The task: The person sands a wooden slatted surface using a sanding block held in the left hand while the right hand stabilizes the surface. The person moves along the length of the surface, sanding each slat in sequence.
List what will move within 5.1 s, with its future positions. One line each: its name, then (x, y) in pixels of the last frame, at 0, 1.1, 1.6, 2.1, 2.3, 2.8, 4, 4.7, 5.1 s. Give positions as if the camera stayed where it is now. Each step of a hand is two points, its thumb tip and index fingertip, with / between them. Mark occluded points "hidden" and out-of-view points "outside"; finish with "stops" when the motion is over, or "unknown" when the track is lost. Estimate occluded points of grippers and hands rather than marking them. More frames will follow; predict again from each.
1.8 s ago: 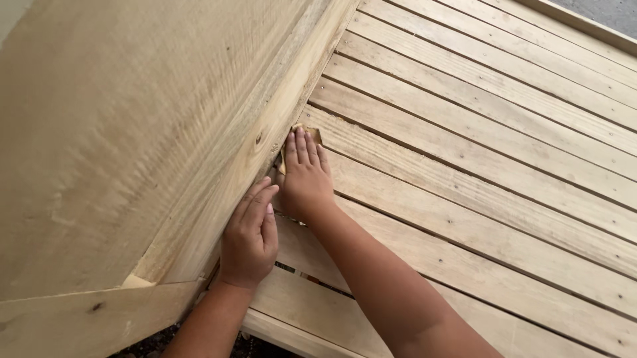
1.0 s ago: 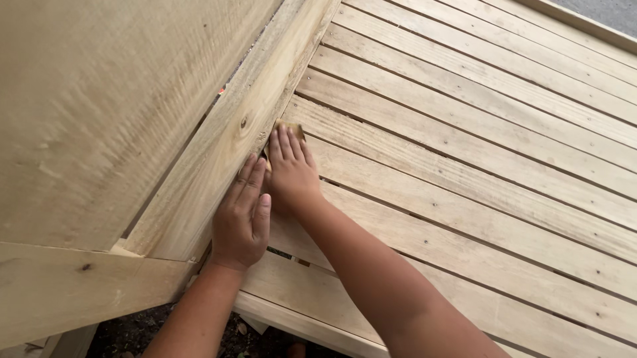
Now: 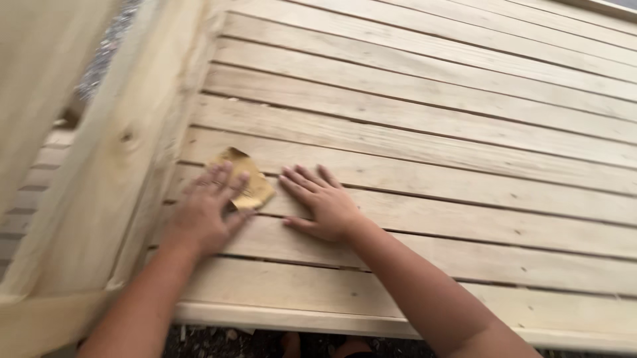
small yellow sandpaper sheet: (242, 180) (241, 148) (481, 200) (329, 180) (478, 211) (196, 192) (346, 261) (418, 279) (619, 304)
left hand: (245, 210)/(239, 172) (264, 152)/(254, 139) (484, 226)/(496, 214) (348, 200)/(344, 179) (485, 239)/(499, 222) (231, 212)/(234, 193) (348, 299)/(361, 289) (418, 316)/(425, 310) (623, 338)/(625, 337)
right hand: (288, 219)/(284, 177) (489, 205)/(498, 181) (526, 219)/(534, 197) (520, 214)/(530, 193) (522, 209)/(528, 192) (477, 218)/(481, 202) (493, 261)/(490, 247) (590, 317)/(587, 299) (625, 351)/outside

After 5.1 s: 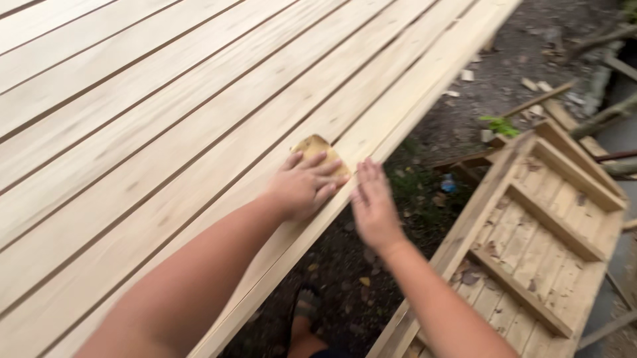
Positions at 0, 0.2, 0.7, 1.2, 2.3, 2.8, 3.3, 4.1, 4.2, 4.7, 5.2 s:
small yellow sandpaper sheet: (320, 161) (359, 120) (227, 273) (286, 223) (397, 102) hidden hidden (318, 100) (318, 100) (291, 79) (142, 176)
left hand: (337, 188)/(348, 178) (377, 145)/(385, 133) (229, 278)/(243, 264) (289, 240)/(309, 208) (402, 115)/(404, 91) (223, 236)/(214, 218) (290, 134)/(275, 105) (291, 134)/(255, 115) (327, 120)/(288, 103) (296, 109)/(281, 81) (146, 190)/(122, 181)
right hand: (353, 190)/(364, 162) (355, 188)/(384, 159) (342, 199)/(370, 178) (349, 194)/(370, 172) (413, 100)/(427, 90) (355, 111)/(364, 87) (354, 112)/(358, 95) (306, 65)/(297, 55) (313, 78)/(306, 65) (297, 82)/(295, 84) (273, 50)/(270, 34)

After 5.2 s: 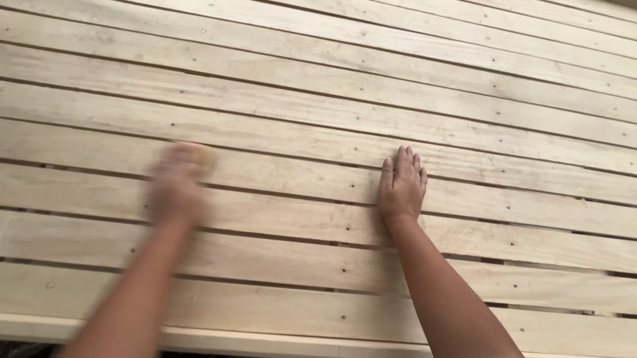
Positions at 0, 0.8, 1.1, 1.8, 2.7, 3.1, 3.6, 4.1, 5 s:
small yellow sandpaper sheet: (195, 160) (321, 181) (302, 197) (329, 161) (348, 134) (312, 183) (295, 187) (297, 182) (307, 104)
left hand: (189, 169)/(187, 149) (314, 191)/(322, 172) (308, 208)/(319, 185) (323, 186)/(332, 165) (347, 151)/(353, 135) (309, 197)/(318, 176) (296, 201)/(309, 177) (296, 197)/(313, 176) (312, 126)/(319, 108)
right hand: (387, 162)/(402, 147) (383, 164)/(402, 148) (381, 164)/(401, 148) (379, 164)/(401, 148) (377, 168)/(398, 148) (374, 167)/(397, 148) (330, 151)/(348, 129) stops

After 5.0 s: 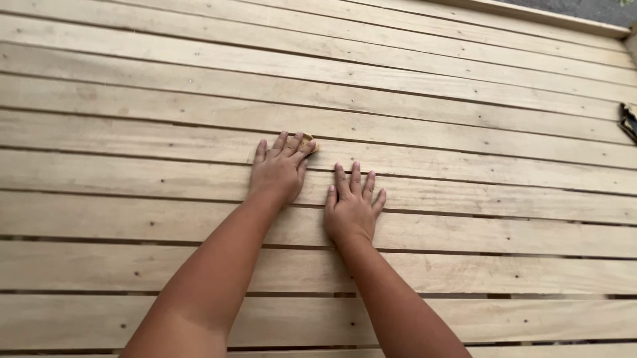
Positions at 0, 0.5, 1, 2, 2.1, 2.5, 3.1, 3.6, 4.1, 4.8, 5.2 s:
small yellow sandpaper sheet: (301, 146) (286, 160) (261, 199) (247, 220) (245, 200) (243, 206) (205, 213) (195, 203) (185, 154) (323, 169) (200, 150)
left hand: (307, 166)/(312, 147) (291, 181)/(297, 160) (267, 215)/(274, 190) (252, 227)/(265, 197) (249, 213)/(260, 185) (249, 217)/(259, 191) (211, 230)/(220, 199) (202, 221)/(196, 189) (193, 162)/(187, 140) (324, 172)/(329, 154) (210, 160)/(223, 150)
right hand: (330, 188)/(338, 165) (333, 187)/(341, 162) (335, 187)/(343, 162) (334, 188)/(343, 164) (333, 188)/(342, 164) (330, 189)/(339, 164) (328, 190)/(337, 166) (329, 189)/(338, 166) (329, 189)/(339, 165) (340, 184)/(355, 166) (341, 185)/(358, 168)

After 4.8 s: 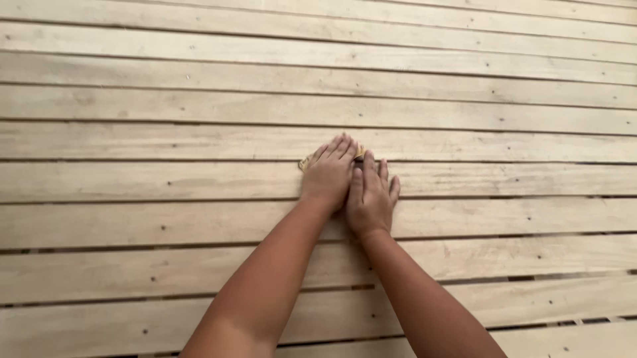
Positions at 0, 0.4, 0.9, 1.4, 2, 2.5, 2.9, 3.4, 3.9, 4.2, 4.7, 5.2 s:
small yellow sandpaper sheet: (333, 157) (207, 146) (164, 150) (341, 159) (355, 142) (364, 213) (380, 205) (408, 125) (416, 155) (430, 181) (461, 196) (461, 227)
left hand: (335, 160)/(339, 141) (217, 156)/(230, 144) (182, 157)/(195, 151) (364, 174)/(369, 152) (373, 154)/(378, 136) (376, 223)/(386, 205) (400, 212)/(405, 190) (432, 142)/(428, 131) (438, 187)/(437, 162) (453, 207)/(451, 184) (479, 197)/(478, 175) (474, 229)/(474, 197)
right hand: (353, 171)/(367, 152) (354, 173)/(370, 153) (358, 173)/(381, 153) (374, 172)/(394, 151) (436, 182)/(453, 163) (430, 185)/(446, 163) (452, 182)/(458, 160) (472, 174)/(484, 153) (474, 175)/(483, 153) (482, 174)/(490, 151) (506, 180)/(518, 159) (504, 181)/(514, 159)

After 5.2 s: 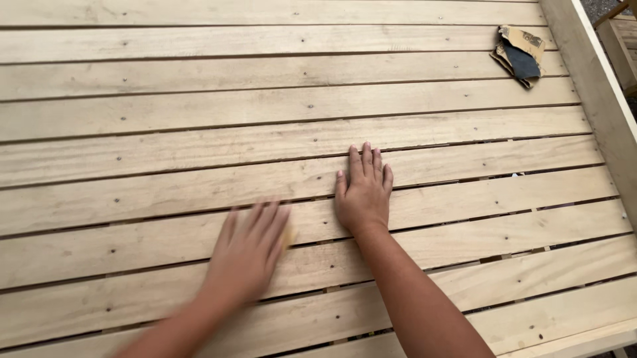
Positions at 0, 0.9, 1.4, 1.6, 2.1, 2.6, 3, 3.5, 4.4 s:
small yellow sandpaper sheet: (271, 234) (303, 193) (287, 212) (314, 143) (213, 148) (96, 153) (328, 147) hidden hidden
left hand: (286, 233)/(288, 196) (309, 202)/(307, 169) (300, 218)/(299, 182) (323, 154)/(317, 123) (200, 153)/(183, 121) (127, 151)/(108, 126) (326, 159)/(325, 131) (212, 161)/(190, 133) (110, 207)/(105, 206)

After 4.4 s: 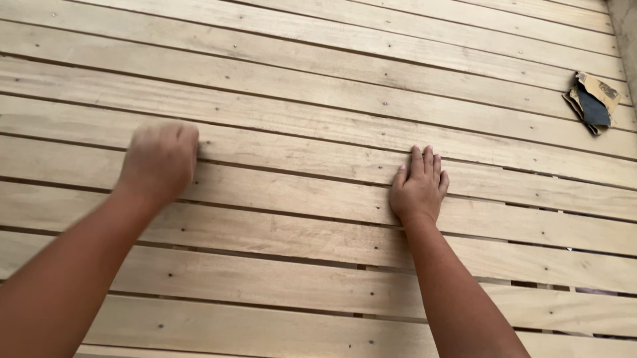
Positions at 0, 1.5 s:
left hand: (195, 152)/(190, 151) (369, 219)/(381, 222)
right hand: (404, 167)/(418, 146) (413, 210)/(401, 189)

